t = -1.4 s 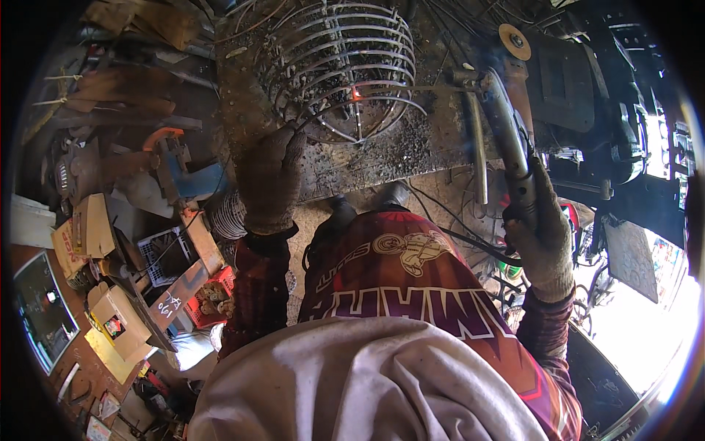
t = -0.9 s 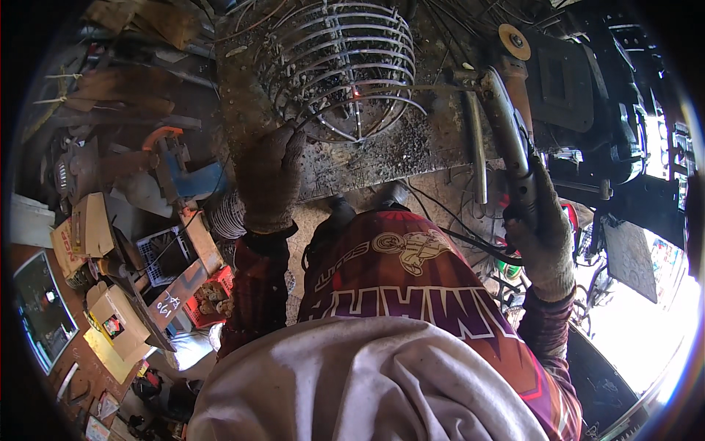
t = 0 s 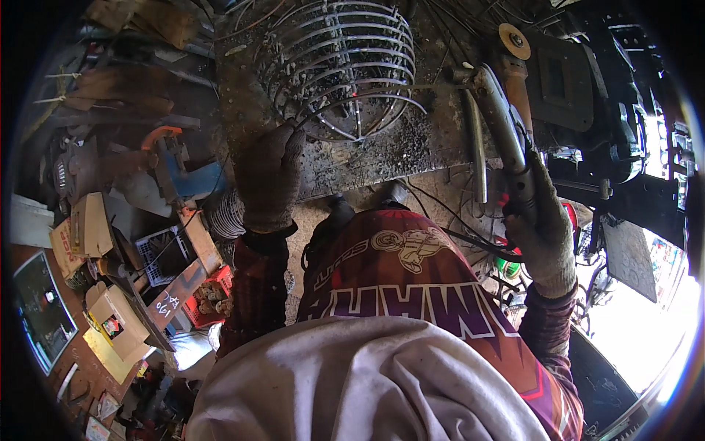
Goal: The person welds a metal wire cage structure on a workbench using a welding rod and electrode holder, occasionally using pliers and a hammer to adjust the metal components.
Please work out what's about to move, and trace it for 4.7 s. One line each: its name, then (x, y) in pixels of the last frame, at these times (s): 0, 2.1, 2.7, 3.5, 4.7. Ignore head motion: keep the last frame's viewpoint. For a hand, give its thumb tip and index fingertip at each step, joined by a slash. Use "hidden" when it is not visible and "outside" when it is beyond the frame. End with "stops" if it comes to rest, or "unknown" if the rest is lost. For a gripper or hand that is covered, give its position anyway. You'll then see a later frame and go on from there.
electrode holder with welding rod: (506, 132) (513, 106) (528, 101) (507, 103) (527, 101)
left hand: (291, 142)/(289, 123) (291, 142)/(285, 129) (305, 131)/(302, 114) (286, 159)/(280, 137) (294, 141)/(286, 129)
right hand: (515, 222)/(530, 154) (544, 198)/(547, 135) (550, 198)/(557, 125) (538, 200)/(539, 129) (540, 206)/(545, 140)

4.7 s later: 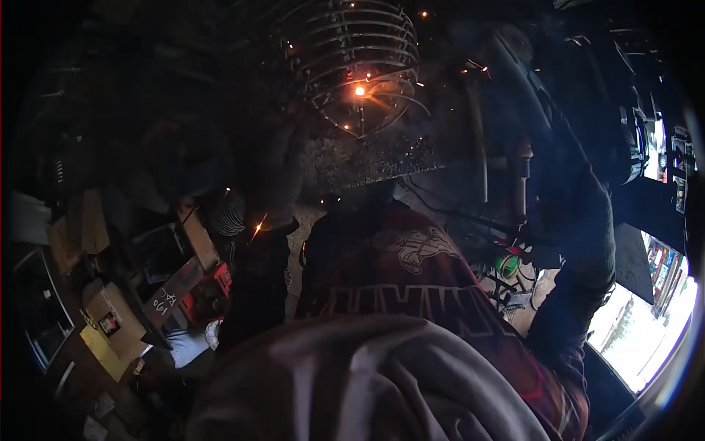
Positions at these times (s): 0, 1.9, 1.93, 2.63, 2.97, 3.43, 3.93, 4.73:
electrode holder with welding rod: (531, 99) hidden hidden (638, 209) (596, 161) (530, 117) (509, 117) (503, 119)
right hand: (543, 198)/(547, 136) (611, 216)/(616, 196) (614, 220)/(618, 200) (612, 247)/(605, 234) (575, 223)/(591, 191) (536, 196)/(552, 145) (526, 198)/(539, 142) (523, 192)/(532, 138)

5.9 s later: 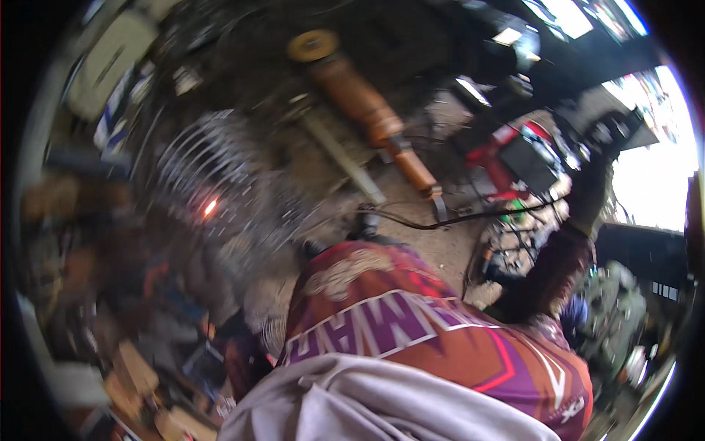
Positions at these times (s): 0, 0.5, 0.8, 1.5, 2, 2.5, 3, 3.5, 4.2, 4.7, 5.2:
electrode holder with welding rod: (604, 138) (559, 92) (534, 67) hidden hidden hidden hidden hidden hidden hidden hidden
left hand: (207, 247)/(202, 239) (201, 253)/(193, 249) (194, 257)/(188, 254) (198, 257)/(194, 255) (212, 249)/(203, 245) (219, 245)/(211, 241) (220, 246)/(213, 243) (222, 245)/(213, 243) (220, 249)/(210, 250) (228, 249)/(222, 253) (219, 246)/(214, 251)
right hand: (597, 153)/(589, 147) (571, 104)/(563, 91) (545, 80)/(536, 67) (528, 79)/(519, 68) (318, 182)/(308, 157) (281, 170)/(278, 160) (280, 170)/(279, 162) (279, 170)/(279, 161) (281, 170)/(285, 158) (282, 174)/(282, 164) (278, 164)/(282, 150)

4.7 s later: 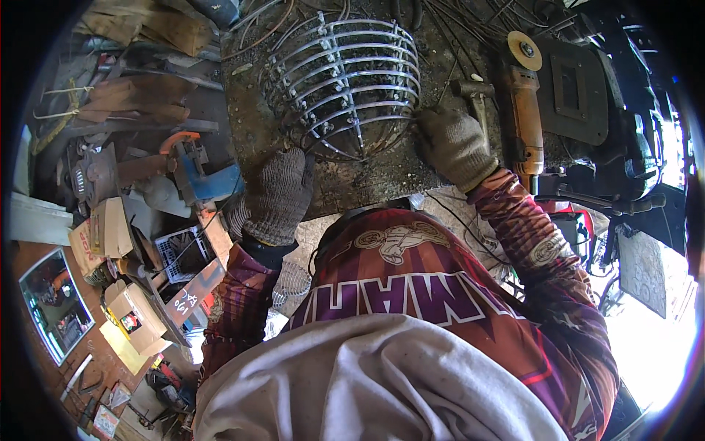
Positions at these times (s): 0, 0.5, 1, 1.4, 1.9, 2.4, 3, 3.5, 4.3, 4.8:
left hand: (310, 163)/(298, 162) (305, 155)/(293, 156) (304, 164)/(294, 163) (304, 161)/(294, 160) (304, 149)/(292, 148) (313, 151)/(297, 147) (307, 150)/(292, 145) (304, 169)/(287, 150) (304, 163)/(285, 149) (302, 157)/(283, 147)
right hand: (417, 129)/(419, 118) (422, 117)/(428, 106) (416, 124)/(420, 115) (416, 122)/(418, 110) (415, 122)/(420, 112) (416, 124)/(421, 108) (422, 129)/(428, 112) (427, 177)/(431, 162) (409, 142)/(417, 112) (407, 146)/(417, 114)

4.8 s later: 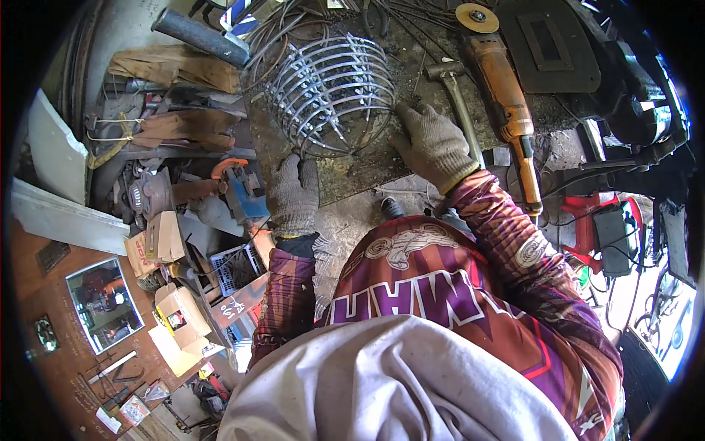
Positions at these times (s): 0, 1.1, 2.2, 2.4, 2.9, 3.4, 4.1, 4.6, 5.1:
metal-handled hammer: (462, 114) (462, 114) (462, 114) (462, 114) (462, 114) (462, 114) (462, 114) (459, 115) (426, 111)
left hand: (311, 162)/(297, 156) (302, 155)/(293, 154) (298, 163)/(290, 152) (297, 161)/(291, 150) (277, 154)/(271, 145) (262, 79)/(261, 72) (295, 51)/(293, 49) (255, 111)/(263, 88) (390, 325)/(415, 308)
right hand: (396, 137)/(401, 109) (391, 130)/(401, 118) (423, 163)/(428, 127) (440, 154)/(445, 123) (450, 148)/(459, 120) (458, 180)/(475, 149) (457, 175)/(476, 147) (467, 156)/(485, 134) (439, 146)/(452, 136)

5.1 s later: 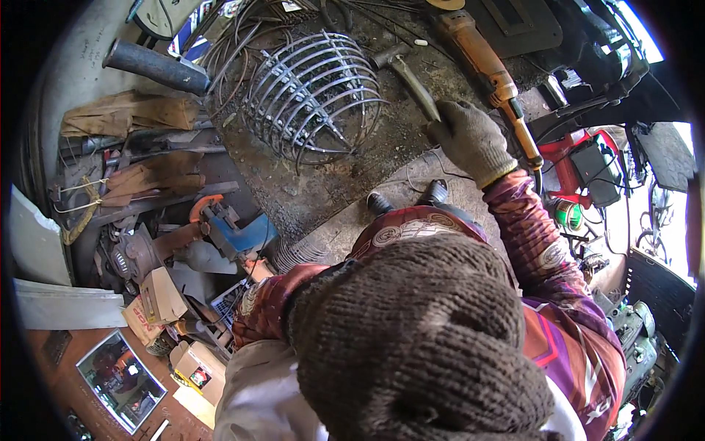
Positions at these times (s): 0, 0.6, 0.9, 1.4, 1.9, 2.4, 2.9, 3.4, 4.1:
metal-handled hammer: (419, 94) (417, 78) stops
straight thin metal rod: hidden hidden hidden (378, 26) (321, 136) (345, 154) (349, 133) stops
left hand: (509, 299)/(535, 272) (524, 300)/(549, 280) (374, 244)/(365, 222) (364, 194)/(358, 177) (341, 208)/(340, 204) (372, 232)/(345, 199) (370, 213)/(348, 172) (385, 204)/(352, 168) (382, 205)/(353, 171)
right hand: (433, 126)/(440, 114) (381, 22)/(387, 18) (385, 23)/(389, 20) (413, 109)/(404, 90) (403, 167)/(393, 145) (381, 103)/(388, 92) (382, 104)/(384, 91) (383, 104)/(382, 85) (414, 202)/(395, 182)

